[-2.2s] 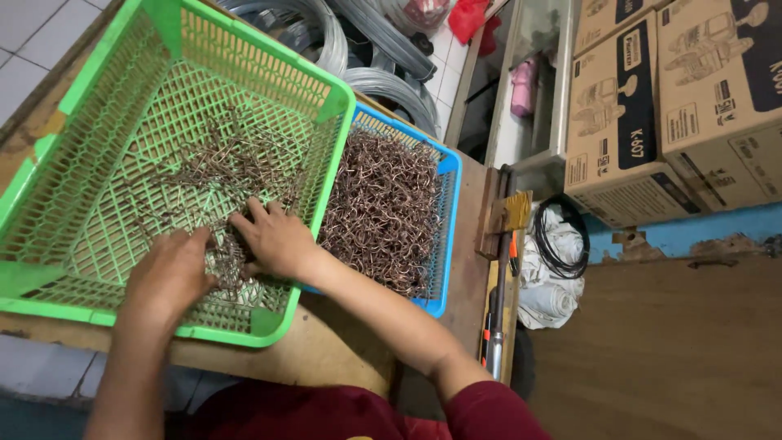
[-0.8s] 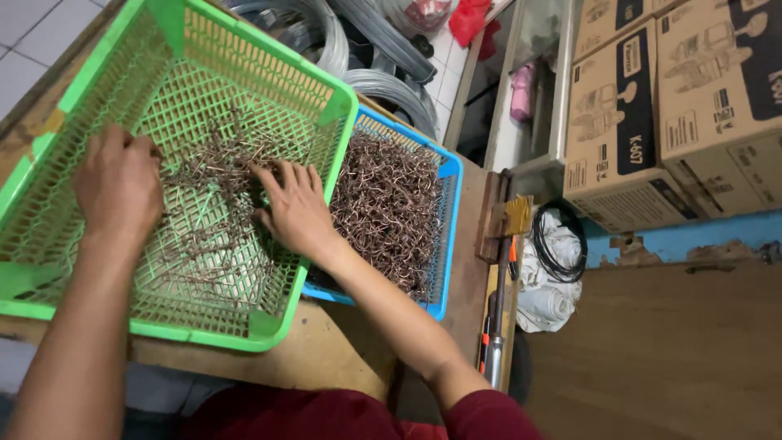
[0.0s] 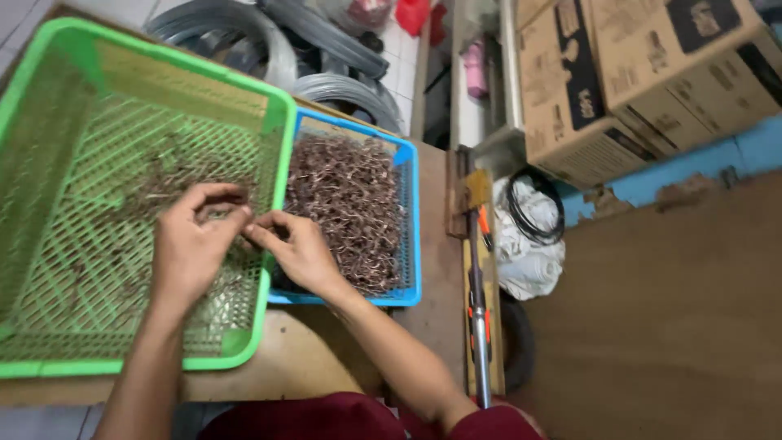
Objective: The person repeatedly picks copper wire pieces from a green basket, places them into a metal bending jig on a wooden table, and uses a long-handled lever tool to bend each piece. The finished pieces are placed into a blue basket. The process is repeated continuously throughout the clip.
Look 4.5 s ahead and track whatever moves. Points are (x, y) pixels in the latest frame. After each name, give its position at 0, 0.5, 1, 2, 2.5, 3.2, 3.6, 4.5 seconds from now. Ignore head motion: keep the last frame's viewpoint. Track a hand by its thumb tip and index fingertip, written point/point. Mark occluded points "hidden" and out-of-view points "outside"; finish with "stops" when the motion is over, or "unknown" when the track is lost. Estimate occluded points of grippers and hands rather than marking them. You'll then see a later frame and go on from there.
long metal lever handle: (475, 271) (475, 271) (481, 274) (521, 270) (497, 268) (492, 266) (490, 265) (465, 261)
copper wire piece: (248, 222) (409, 237) (488, 227) (470, 211) (471, 201) (478, 202) (479, 202) hidden
left hand: (246, 210)/(236, 184) (397, 249)/(393, 242) (471, 233)/(470, 227) (462, 212)/(458, 203) (465, 201)/(461, 192) (467, 202)/(466, 194) (471, 201)/(469, 193) (461, 197)/(462, 177)
right hand: (252, 235)/(253, 234) (407, 258)/(404, 253) (479, 321)/(494, 305) (533, 301)/(521, 296) (504, 310)/(496, 302) (502, 300)/(495, 301) (496, 290)/(493, 308) (469, 296)/(475, 304)

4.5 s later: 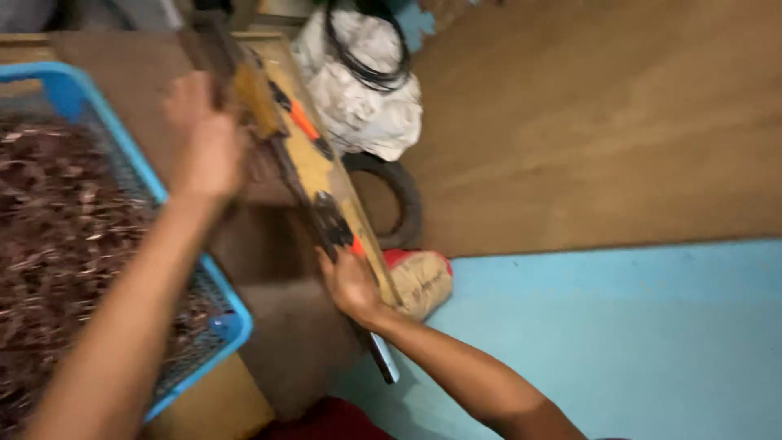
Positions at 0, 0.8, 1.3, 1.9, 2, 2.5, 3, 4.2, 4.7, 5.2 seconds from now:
long metal lever handle: (304, 205) (334, 233) (322, 231) (323, 244) stops
copper wire piece: hidden (249, 152) (267, 195) (275, 270) (271, 295) (140, 341) hidden hidden hidden hidden
left hand: (241, 131)/(228, 94) (242, 158)/(227, 157) (249, 213)/(237, 212) (253, 295)/(248, 287) (244, 316)/(243, 310) outside outside outside outside outside
right hand: (322, 255)/(336, 256) (334, 274)/(355, 293) (330, 288)/(339, 293) (318, 291)/(332, 246) (296, 303)/(281, 272) (162, 337)/(147, 317) (61, 356)/(56, 324) outside outside outside

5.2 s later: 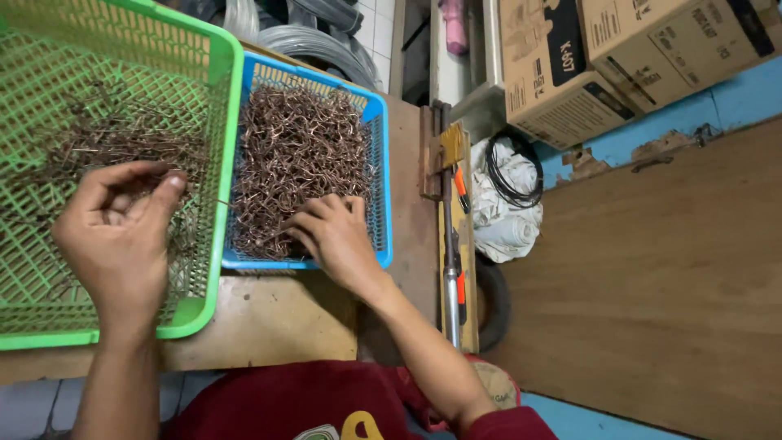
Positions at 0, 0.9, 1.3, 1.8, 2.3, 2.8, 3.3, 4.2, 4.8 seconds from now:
long metal lever handle: (448, 232) (448, 232) (448, 232) (456, 242) (489, 240) (488, 230) (480, 236) (462, 235) (459, 233)
copper wire piece: (210, 196) (345, 206) (433, 223) (440, 197) (438, 188) (443, 180) (443, 178) (449, 175) hidden
left hand: (175, 189)/(151, 170) (318, 205)/(318, 195) (414, 222)/(419, 212) (435, 199)/(432, 192) (436, 185)/(431, 182) (432, 179)/(429, 180) (435, 174)/(430, 177) (444, 171)/(440, 169) (451, 170)/(449, 158)
right hand: (288, 235)/(287, 226) (370, 219)/(363, 215) (448, 233)/(442, 224) (453, 277)/(461, 262) (492, 264)/(485, 250) (491, 259)/(486, 247) (483, 269)/(480, 254) (458, 268)/(455, 263) (454, 257)/(456, 258)

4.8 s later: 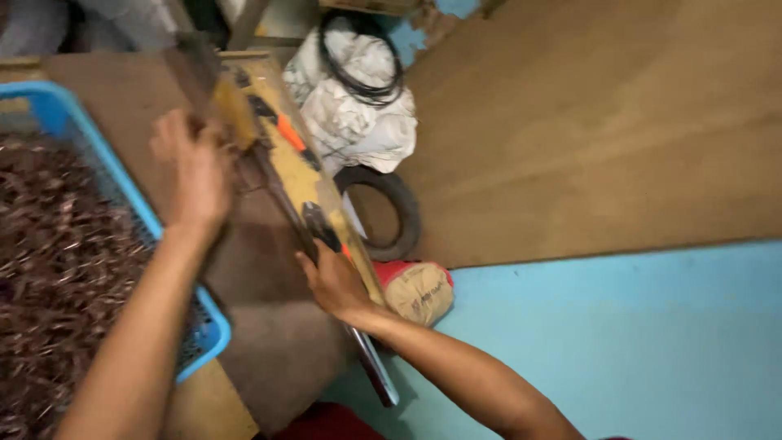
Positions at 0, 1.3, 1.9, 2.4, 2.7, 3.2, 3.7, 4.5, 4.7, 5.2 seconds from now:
long metal lever handle: (295, 220) (306, 231) (305, 236) (296, 243) stops
copper wire piece: hidden hidden (225, 216) (216, 250) (204, 306) hidden hidden hidden hidden hidden
left hand: (228, 151)/(216, 134) (235, 164)/(232, 160) (221, 225)/(209, 224) (204, 280)/(196, 273) (188, 329)/(185, 323) outside outside outside outside outside
right hand: (302, 257)/(312, 247) (307, 257)/(320, 275) (312, 271)/(314, 264) (305, 271)/(320, 222) (234, 317)/(217, 278) (110, 331)/(105, 299) outside outside outside outside

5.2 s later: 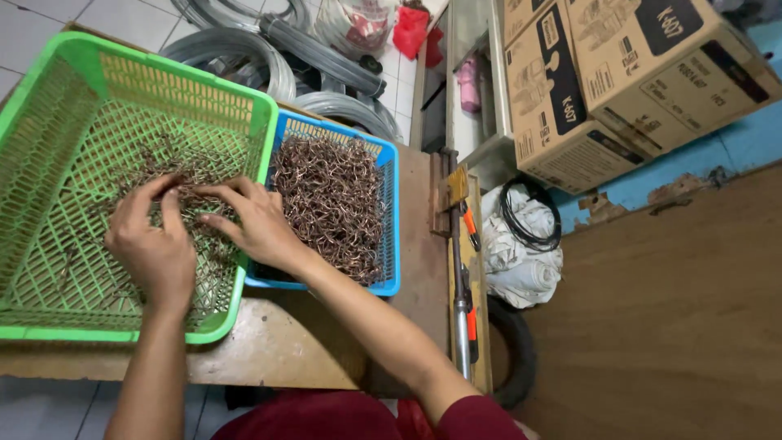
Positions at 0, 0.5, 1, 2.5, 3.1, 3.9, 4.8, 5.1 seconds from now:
long metal lever handle: (458, 265) (458, 265) (458, 265) (496, 263) (474, 265) (469, 265) (462, 267) (471, 276)
copper wire piece: (183, 186) (185, 188) (258, 191) (459, 212) (454, 207) (453, 207) (451, 214) (450, 216)
left hand: (170, 195)/(169, 177) (171, 192)/(177, 184) (232, 195)/(236, 185) (446, 212)/(442, 206) (449, 205)/(447, 201) (448, 205)/(447, 200) (456, 212)/(453, 206) (448, 216)/(442, 213)
right hand: (201, 221)/(197, 189) (191, 212)/(191, 184) (275, 199)/(270, 193) (493, 273)/(485, 272) (470, 285)/(466, 280) (467, 283)/(471, 286) (458, 294)/(464, 295) (459, 296)/(462, 307)

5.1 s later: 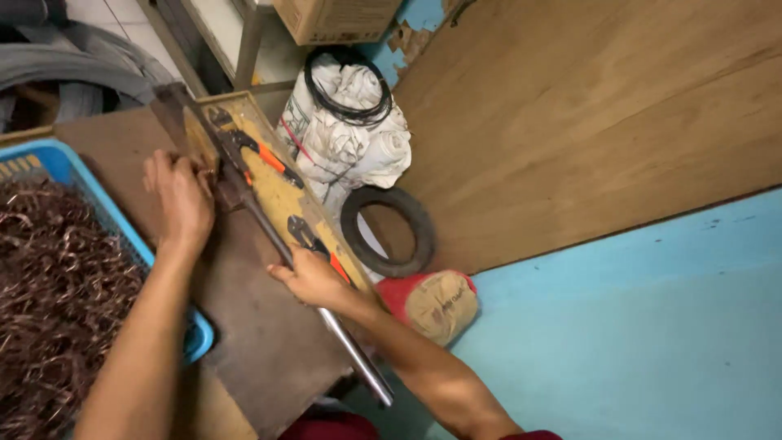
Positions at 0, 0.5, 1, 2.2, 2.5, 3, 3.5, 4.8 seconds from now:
copper wire piece: (210, 174) (213, 199) hidden hidden hidden hidden hidden hidden
copper wire piece: hidden hidden hidden hidden outside outside (213, 282) (264, 249)
left hand: (207, 175)/(195, 176) (200, 210)/(187, 205) outside outside outside outside (216, 306)/(206, 298) (246, 276)/(237, 273)
right hand: (272, 270)/(286, 275) (274, 276)/(281, 269) (276, 282)/(278, 275) (6, 414)/outside outside (40, 404)/(32, 399) (226, 296)/(222, 293) (261, 256)/(256, 257)

